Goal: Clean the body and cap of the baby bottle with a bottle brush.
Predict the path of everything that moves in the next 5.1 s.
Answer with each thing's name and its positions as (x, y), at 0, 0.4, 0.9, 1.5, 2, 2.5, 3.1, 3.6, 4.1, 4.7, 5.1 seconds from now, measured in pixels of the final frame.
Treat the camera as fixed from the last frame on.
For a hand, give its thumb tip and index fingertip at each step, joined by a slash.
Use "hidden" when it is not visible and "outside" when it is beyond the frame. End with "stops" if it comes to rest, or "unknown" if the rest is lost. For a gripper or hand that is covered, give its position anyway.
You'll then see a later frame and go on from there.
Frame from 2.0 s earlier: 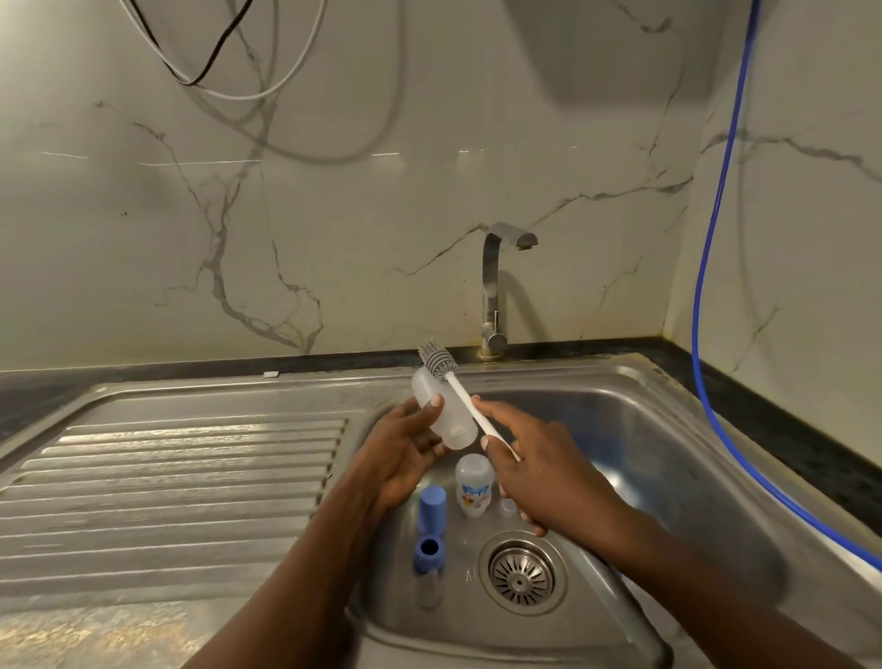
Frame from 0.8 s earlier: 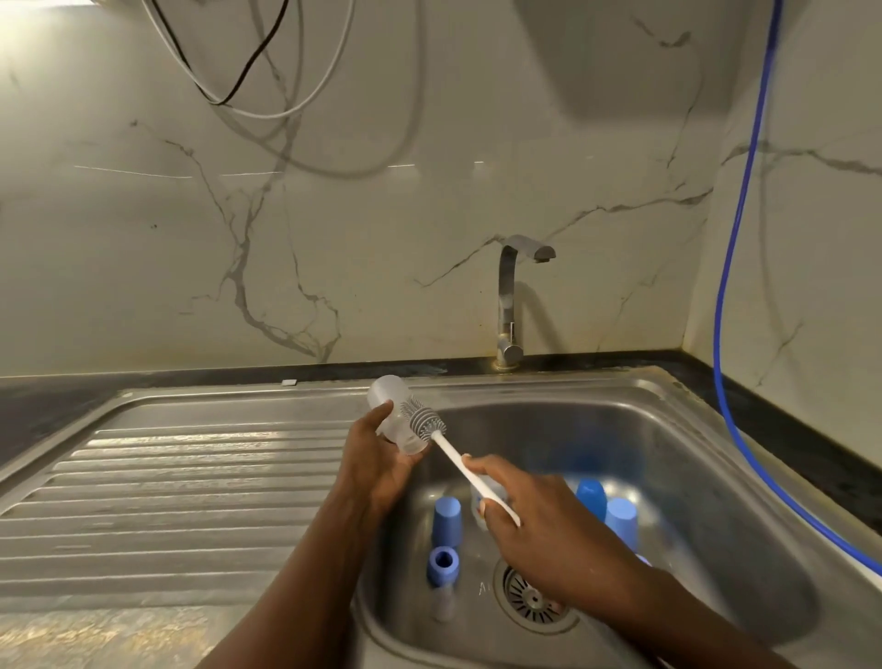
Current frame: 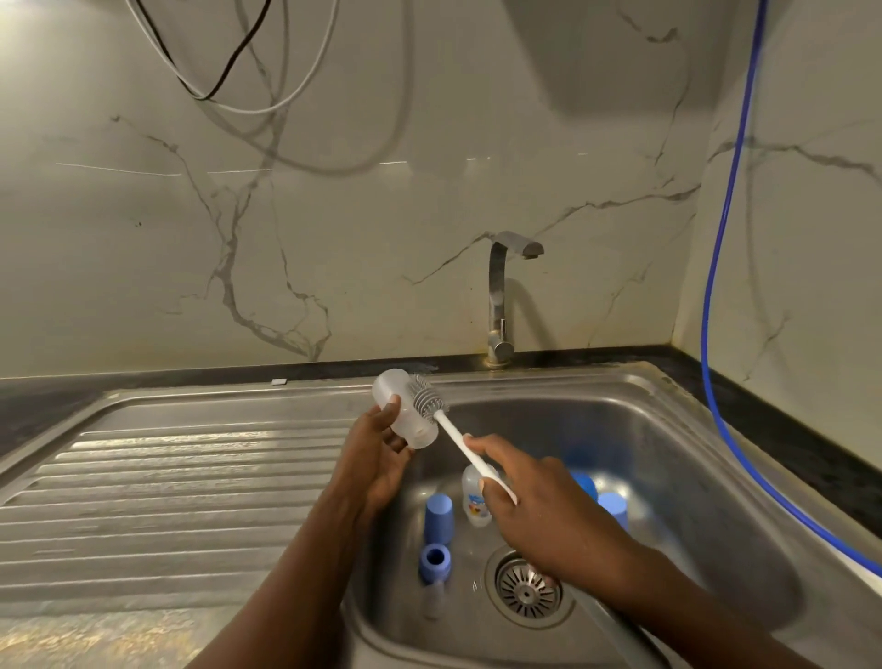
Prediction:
white and grey bottle brush: (493, 477) (503, 444) (483, 494) (491, 447) (491, 470) (512, 461) (493, 484) (496, 478) (496, 471) (589, 437) (579, 445)
clear baby bottle body: (405, 408) (429, 397) (394, 414) (430, 417) (411, 398) (424, 419) (412, 420) (416, 415) (416, 415) (466, 460) (477, 564)
left hand: (402, 401)/(408, 403) (417, 400)/(433, 397) (390, 399)/(411, 401) (433, 394)/(448, 399) (389, 387)/(420, 390) (441, 435)/(421, 390) (426, 445)/(398, 388) (423, 444)/(406, 385) (425, 442)/(406, 378) (477, 480)/(466, 417) (477, 585)/(495, 515)
right hand: (485, 470)/(459, 430) (491, 441)/(473, 404) (475, 482)/(447, 447) (481, 444)/(465, 405) (481, 464)/(458, 434) (509, 461)/(482, 417) (485, 476)/(456, 433) (492, 471)/(465, 429) (487, 466)/(465, 420) (580, 431)/(574, 396) (570, 436)/(561, 402)

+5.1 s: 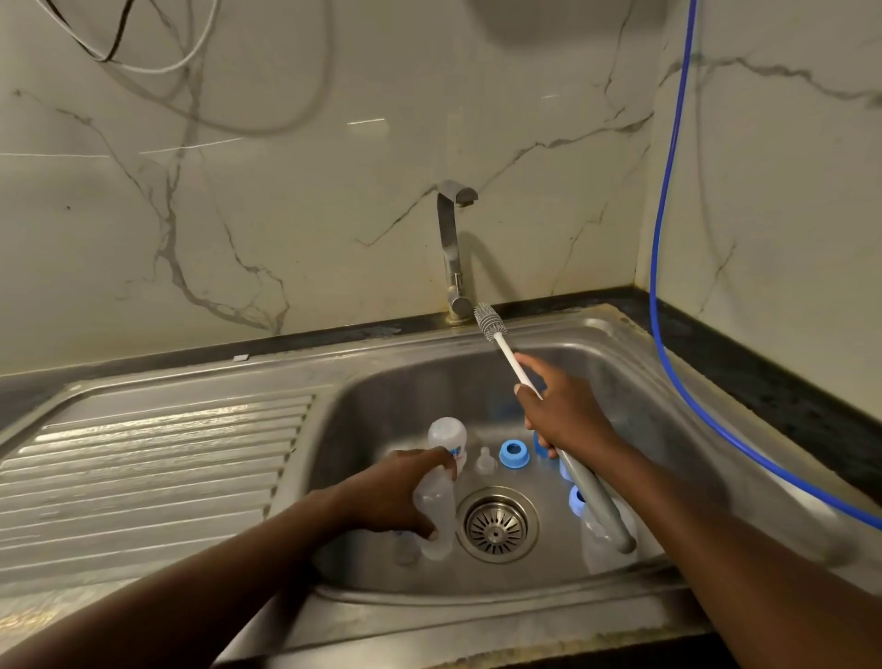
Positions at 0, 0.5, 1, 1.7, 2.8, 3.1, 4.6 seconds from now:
white and grey bottle brush: (532, 390) (532, 391) (531, 391) (529, 390) (488, 408) (494, 413) (476, 401)
clear baby bottle body: (436, 510) (436, 547) (427, 546) stops
clear bottle nipple: (405, 550) hidden hidden hidden (365, 376) (362, 371) (354, 371)
left hand: (438, 530)/(456, 465) (429, 574)/(451, 505) (386, 540)/(434, 489) (401, 548)/(417, 524) (361, 369)/(375, 368) (367, 363)/(378, 363) (359, 362)/(374, 360)
right hand: (522, 383)/(513, 351) (523, 383)/(513, 352) (521, 383)/(514, 352) (519, 383)/(511, 351) (485, 410)/(468, 403) (481, 413)/(466, 407) (467, 401)/(477, 405)

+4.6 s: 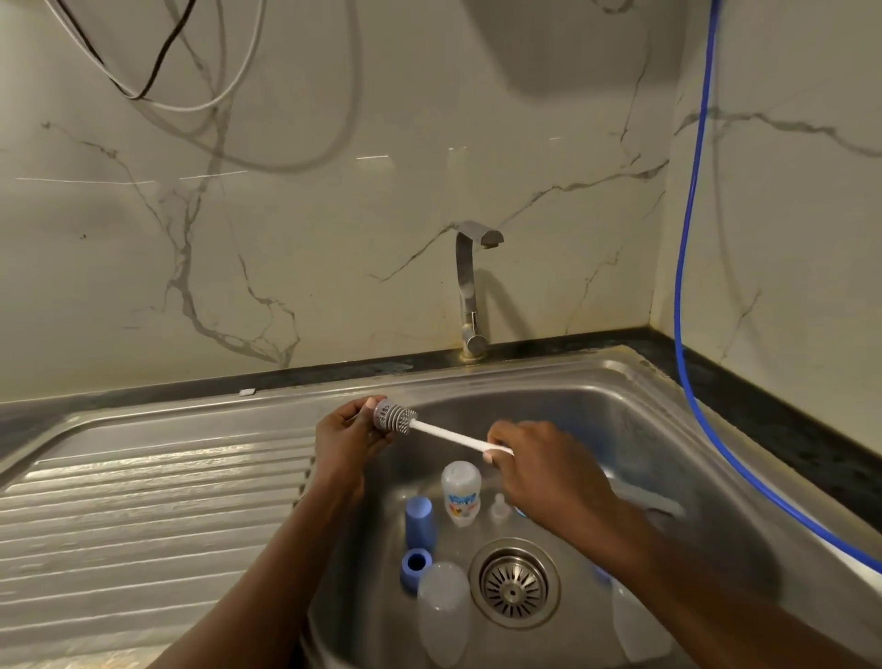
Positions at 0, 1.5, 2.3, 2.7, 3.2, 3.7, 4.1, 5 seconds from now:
white and grey bottle brush: (499, 450) (477, 471) (496, 480) (472, 476) (498, 481) (540, 447) (531, 441) (528, 448)
clear bottle nipple: (369, 412) (377, 411) (369, 401) (372, 402) (346, 401) (430, 503) (438, 517) (456, 545)
left hand: (373, 402)/(389, 400) (377, 396)/(393, 395) (365, 388)/(383, 386) (371, 392)/(387, 390) (338, 390)/(345, 375) (431, 499)/(436, 489) (419, 557)/(433, 547) (458, 532)/(464, 520)
right hand: (489, 449)/(500, 453) (472, 470)/(482, 486) (471, 455)/(459, 485) (463, 460)/(455, 485) (479, 456)/(456, 481) (530, 431)/(519, 446) (521, 427)/(514, 447) (513, 434)/(508, 450)

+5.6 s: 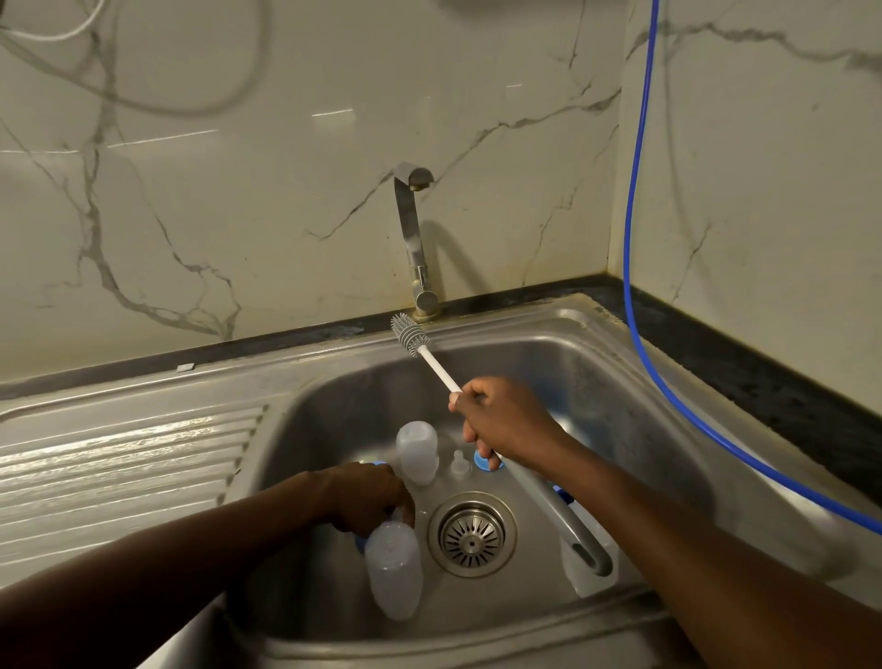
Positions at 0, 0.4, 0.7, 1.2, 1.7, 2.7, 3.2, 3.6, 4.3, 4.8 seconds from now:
white and grey bottle brush: (471, 406) (471, 406) (468, 403) (473, 396) (442, 414) (434, 400) (427, 405) (425, 422) stops
blue bottle collar ring: (361, 542) (373, 525) (370, 516) (349, 373) (350, 368) (351, 348) (348, 350) (318, 329) (325, 333) (320, 325)
left hand: (384, 527)/(406, 524) (367, 536)/(393, 509) (370, 529)/(384, 500) (349, 381)/(348, 369) (342, 375)/(359, 368) (341, 362)/(358, 361) (342, 370)/(358, 362) (319, 336)/(362, 332) (322, 347)/(367, 341) (314, 336)/(365, 331)
right hand: (453, 393)/(452, 409) (453, 392)/(452, 408) (451, 393)/(452, 407) (465, 394)/(452, 384) (436, 409)/(425, 409) (428, 396)/(422, 398) (420, 401)/(415, 406) (396, 397)/(378, 401) (401, 395)/(380, 398) (399, 389)/(374, 396)

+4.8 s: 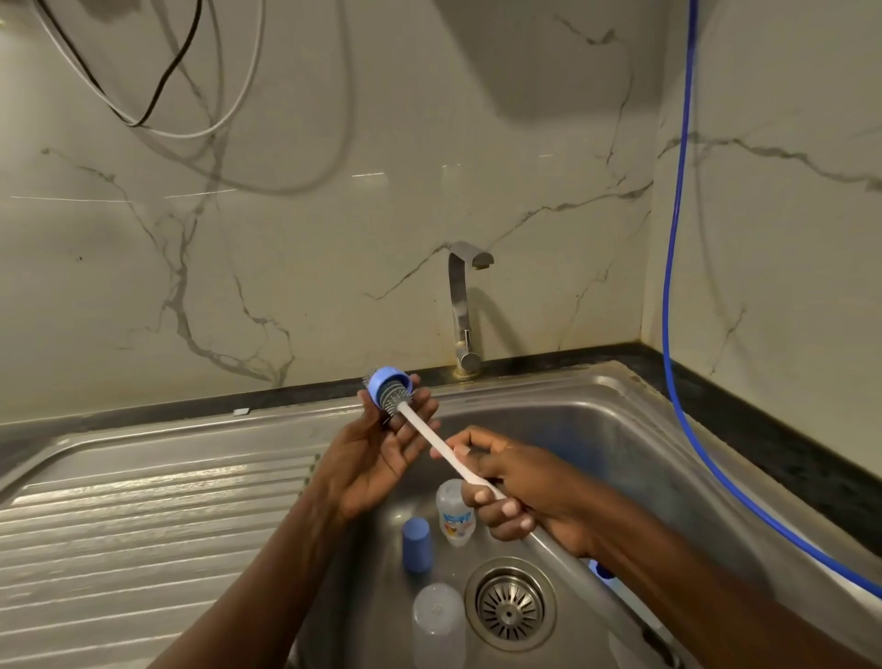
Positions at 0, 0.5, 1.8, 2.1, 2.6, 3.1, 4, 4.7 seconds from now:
white and grey bottle brush: (482, 484) (486, 492) (488, 494) (476, 474) (467, 475) (478, 475) (504, 473) (522, 445)
blue bottle collar ring: (389, 386) (395, 400) (396, 408) (421, 416) (410, 416) (414, 419) (395, 435) (414, 473)
left hand: (377, 394)/(420, 391) (381, 398)/(421, 397) (376, 393)/(426, 402) (400, 416)/(422, 434) (396, 423)/(416, 427) (402, 417)/(421, 416) (416, 451)/(386, 406) (425, 479)/(427, 450)
right hand: (460, 451)/(436, 456) (457, 457)/(446, 466) (459, 460)/(453, 473) (474, 462)/(477, 476) (463, 467)/(463, 480) (472, 461)/(467, 474) (490, 465)/(487, 468) (513, 439)/(511, 445)

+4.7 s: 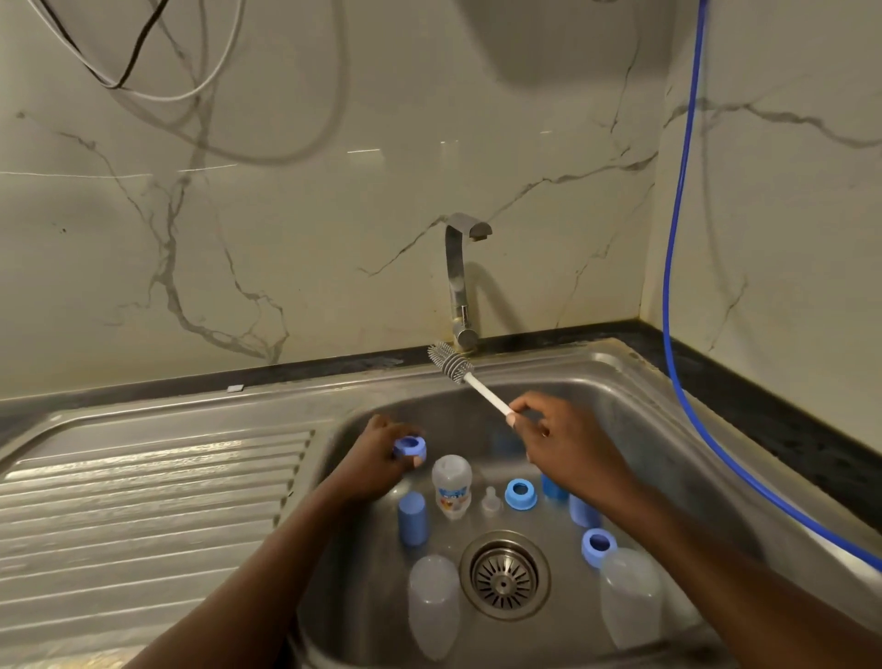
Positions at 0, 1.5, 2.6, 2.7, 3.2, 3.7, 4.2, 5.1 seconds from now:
white and grey bottle brush: (518, 419) (509, 432) (503, 442) (508, 448) (496, 462) (490, 449) (485, 484) (484, 464)
blue bottle collar ring: (409, 448) (431, 546) (415, 560) stops
blue bottle cap: (412, 517) (412, 517) (416, 486) (413, 465) (386, 414) (414, 392) (395, 398) (416, 407)
left hand: (421, 454)/(423, 425) (428, 552)/(434, 537) (415, 493)/(416, 466) (413, 466)/(405, 428) (389, 403)/(384, 396) (405, 398)/(404, 386) (381, 390)/(401, 396) (404, 414)/(403, 401)
right hand: (509, 414)/(508, 420) (498, 424)/(501, 435) (493, 438)/(494, 444) (496, 444)/(493, 446) (486, 456)/(477, 457) (485, 443)/(466, 427) (453, 459)/(436, 456) (480, 456)/(463, 453)

